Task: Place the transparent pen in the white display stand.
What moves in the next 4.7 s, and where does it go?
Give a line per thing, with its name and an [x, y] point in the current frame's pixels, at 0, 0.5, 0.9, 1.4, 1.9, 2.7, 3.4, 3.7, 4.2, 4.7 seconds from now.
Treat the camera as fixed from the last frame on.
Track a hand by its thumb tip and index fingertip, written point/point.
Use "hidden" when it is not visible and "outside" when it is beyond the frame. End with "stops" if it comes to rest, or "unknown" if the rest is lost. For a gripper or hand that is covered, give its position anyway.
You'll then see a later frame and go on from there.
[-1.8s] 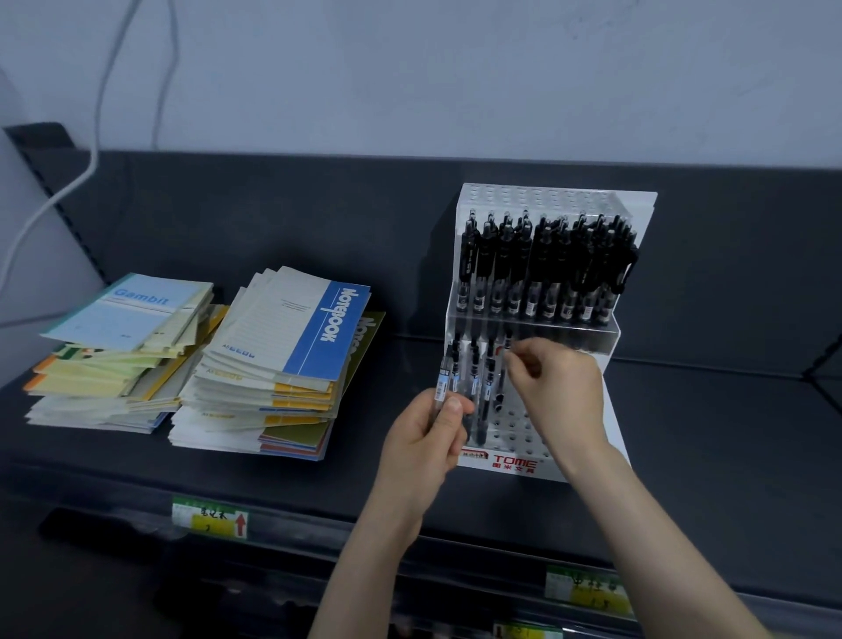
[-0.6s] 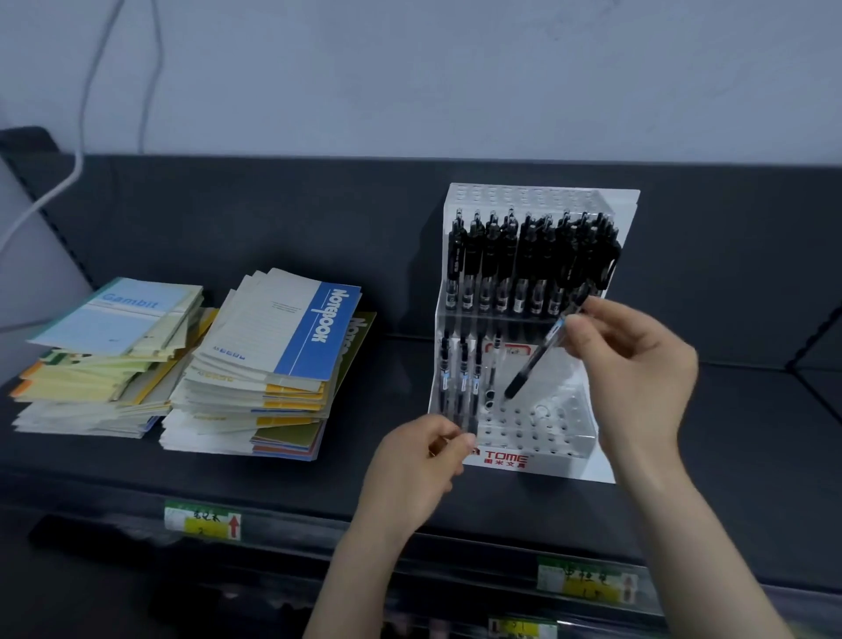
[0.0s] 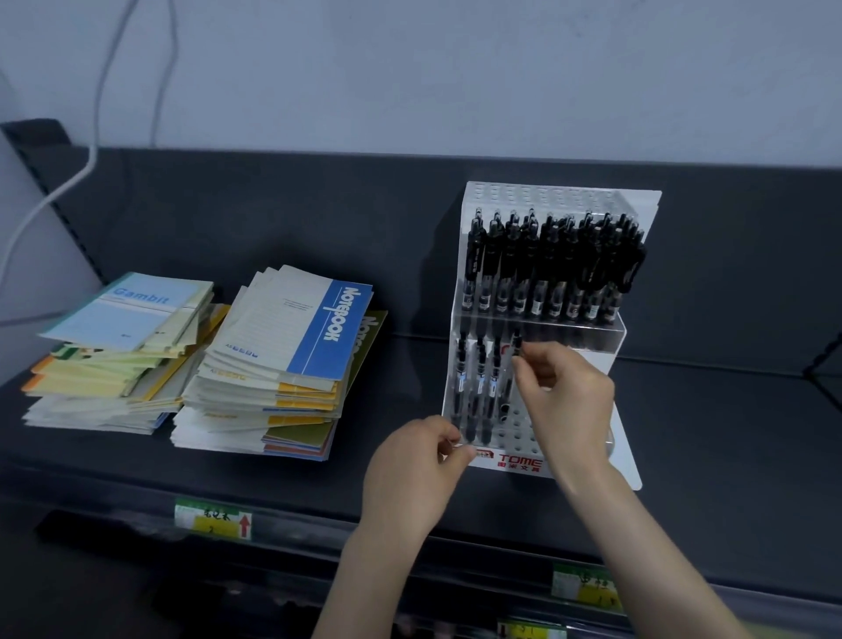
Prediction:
left hand: [476, 438]/[466, 425] [497, 444]/[487, 430] [631, 489]/[612, 440] outside outside outside outside outside outside outside
right hand: [518, 358]/[521, 347] [561, 421]/[579, 389] [674, 503]/[716, 447] outside outside outside outside outside outside outside

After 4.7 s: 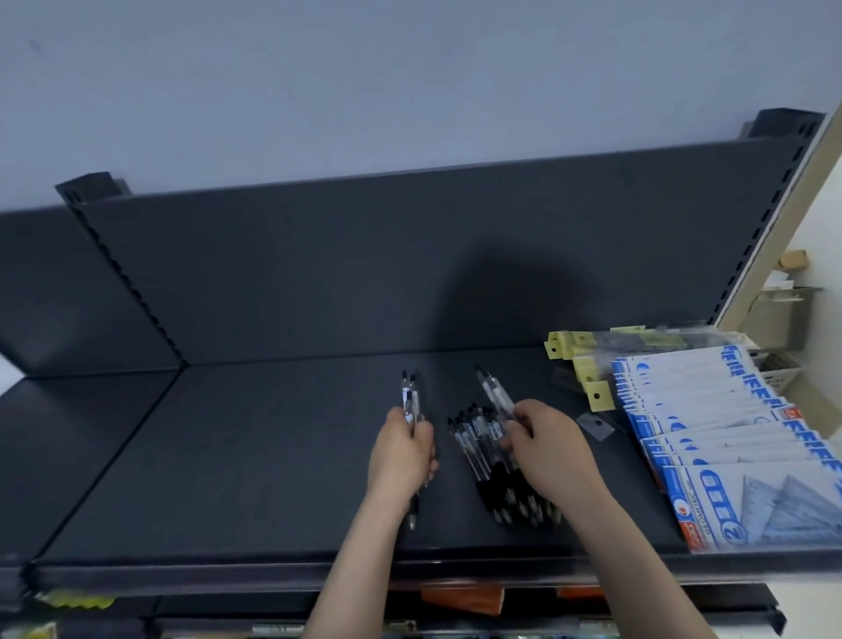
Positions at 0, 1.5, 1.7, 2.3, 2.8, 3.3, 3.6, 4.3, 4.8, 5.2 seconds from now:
bunch of transparent pens: [412, 428] outside outside outside outside outside outside outside outside outside
transparent pen with black grip: [509, 411] outside outside outside outside outside outside outside outside hidden
transparent pen with black grip: [501, 408] outside outside outside outside outside outside outside outside outside
left hand: [420, 424]/[426, 426] outside outside outside outside outside outside outside outside outside
right hand: [512, 419]/[507, 431] outside outside outside outside outside outside outside outside outside

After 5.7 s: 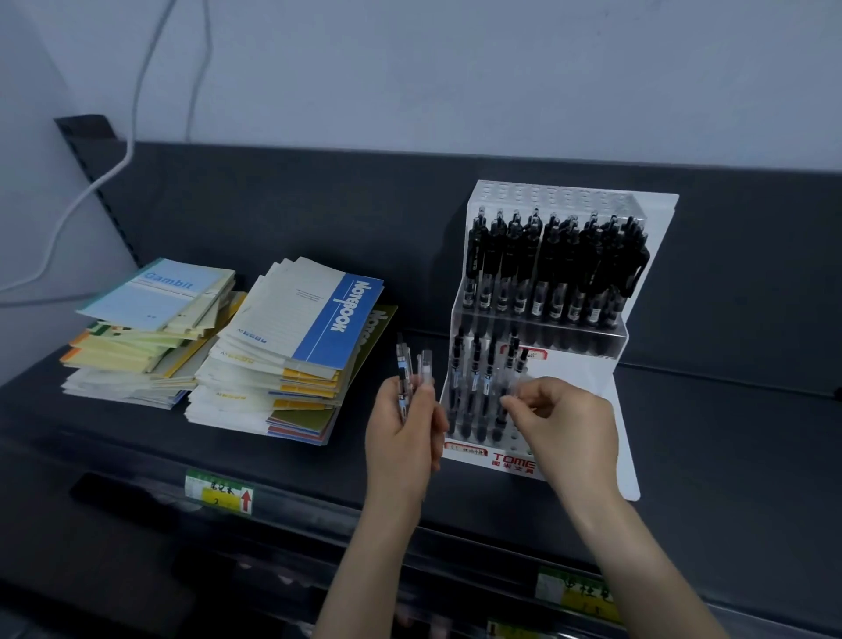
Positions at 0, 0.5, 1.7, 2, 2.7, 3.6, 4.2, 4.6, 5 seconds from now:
bunch of transparent pens: [413, 387] [443, 398] [442, 395] [447, 395] [476, 415] [448, 422] [455, 422] hidden hidden
transparent pen with black grip: hidden hidden [538, 339] [518, 375] hidden hidden hidden hidden hidden
transparent pen with black grip: hidden hidden hidden hidden [509, 393] [524, 380] [524, 388] hidden hidden
transparent pen with black grip: hidden hidden hidden hidden hidden hidden hidden [517, 427] [556, 361]
left hand: [429, 379]/[434, 398] [458, 390]/[466, 407] [447, 395]/[454, 413] [451, 394]/[458, 411] [497, 406]/[502, 421] [446, 406]/[462, 430] [447, 418]/[468, 420] [502, 435]/[503, 437] [481, 446]/[478, 450]
right hand: [505, 394]/[512, 394] [517, 398]/[520, 394] [548, 315]/[547, 315] [526, 347]/[530, 351] [516, 385]/[523, 380] [524, 360]/[526, 355] [532, 367]/[536, 363] [528, 402]/[534, 400] [571, 333]/[575, 324]

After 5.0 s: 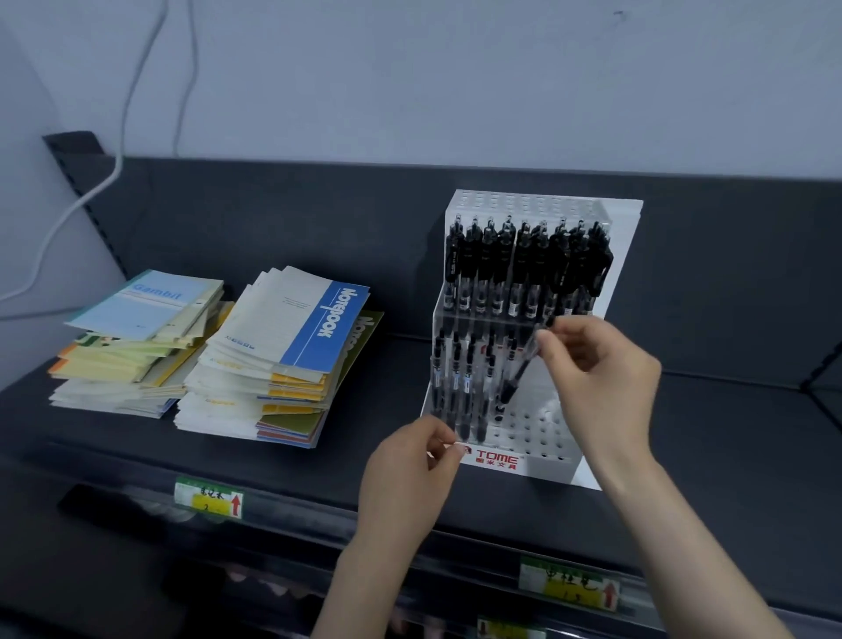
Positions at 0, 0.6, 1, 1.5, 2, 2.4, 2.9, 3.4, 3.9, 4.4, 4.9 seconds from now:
transparent pen with black grip: [528, 357] [504, 385] [499, 384] hidden hidden hidden hidden hidden hidden hidden hidden
left hand: [462, 442]/[459, 446] [461, 441]/[461, 444] [532, 466]/[528, 452] [738, 592]/[713, 503] outside outside outside outside outside outside outside
right hand: [541, 330]/[545, 321] [509, 375]/[512, 373] [576, 464]/[591, 427] outside outside outside outside outside outside outside outside

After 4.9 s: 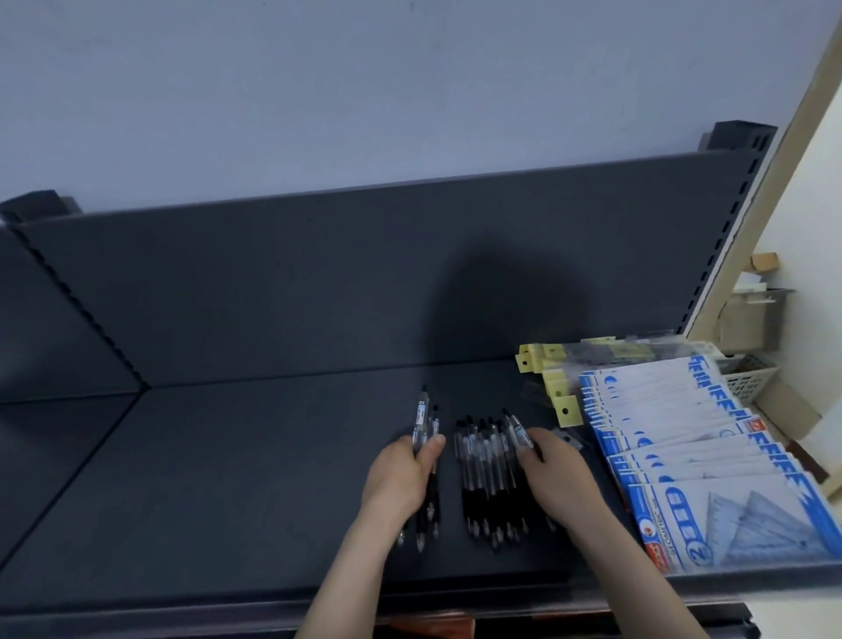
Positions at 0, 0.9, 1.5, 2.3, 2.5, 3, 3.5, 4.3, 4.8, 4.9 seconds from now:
bunch of transparent pens: [425, 461] [150, 538] outside outside outside outside outside outside outside outside
transparent pen with black grip: [530, 452] [310, 477] outside outside outside outside outside outside outside outside
transparent pen with black grip: [524, 452] [299, 482] outside outside outside outside outside outside outside outside
left hand: [435, 429]/[424, 466] [189, 493]/[205, 502] outside outside outside outside outside outside outside outside
right hand: [521, 443]/[514, 444] [296, 475]/[281, 474] outside outside outside outside outside outside outside outside

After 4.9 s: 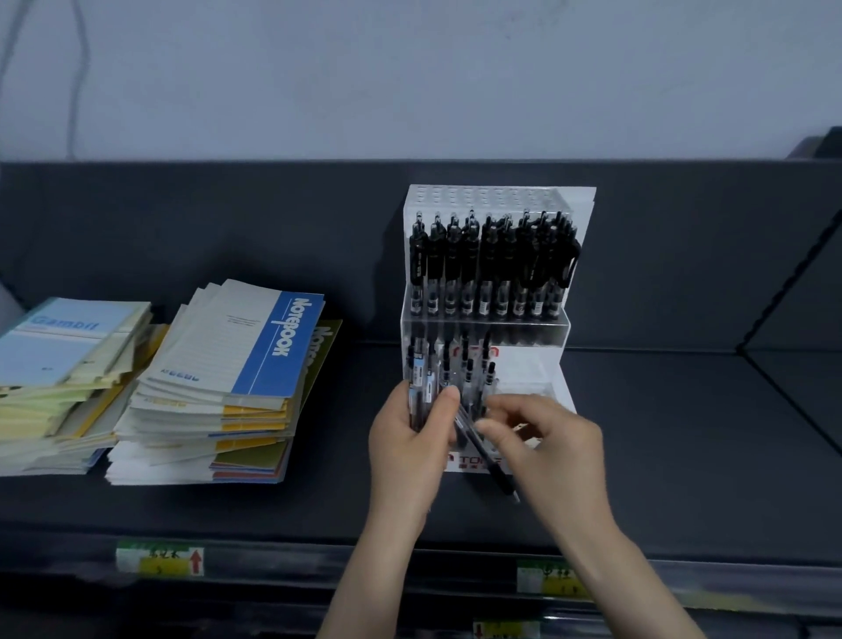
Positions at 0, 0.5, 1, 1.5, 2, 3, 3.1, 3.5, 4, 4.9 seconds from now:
bunch of transparent pens: [422, 398] [428, 392] [422, 395] [414, 402] [461, 409] [425, 403] [425, 405] [435, 409] [455, 413] [434, 410]
transparent pen with black grip: [479, 445] [538, 386] [504, 354] [497, 381] hidden hidden hidden hidden hidden hidden
transparent pen with black grip: hidden hidden hidden hidden hidden hidden hidden hidden [522, 388] [502, 393]
left hand: [451, 386]/[457, 406] [459, 379]/[466, 384] [434, 391]/[436, 409] [427, 391]/[432, 416] [480, 403]/[492, 396] [445, 396]/[452, 416] [447, 400]/[453, 420] [455, 404]/[472, 418] [469, 411]/[489, 422] [445, 416]/[454, 430]
right hand: [478, 422]/[480, 403] [527, 375]/[530, 367] [502, 344]/[507, 340] [500, 371]/[501, 373] [492, 382]/[496, 378] [499, 362]/[505, 357] [498, 362]/[506, 360] [513, 368]/[522, 347] [552, 347]/[549, 354] [504, 369]/[508, 363]

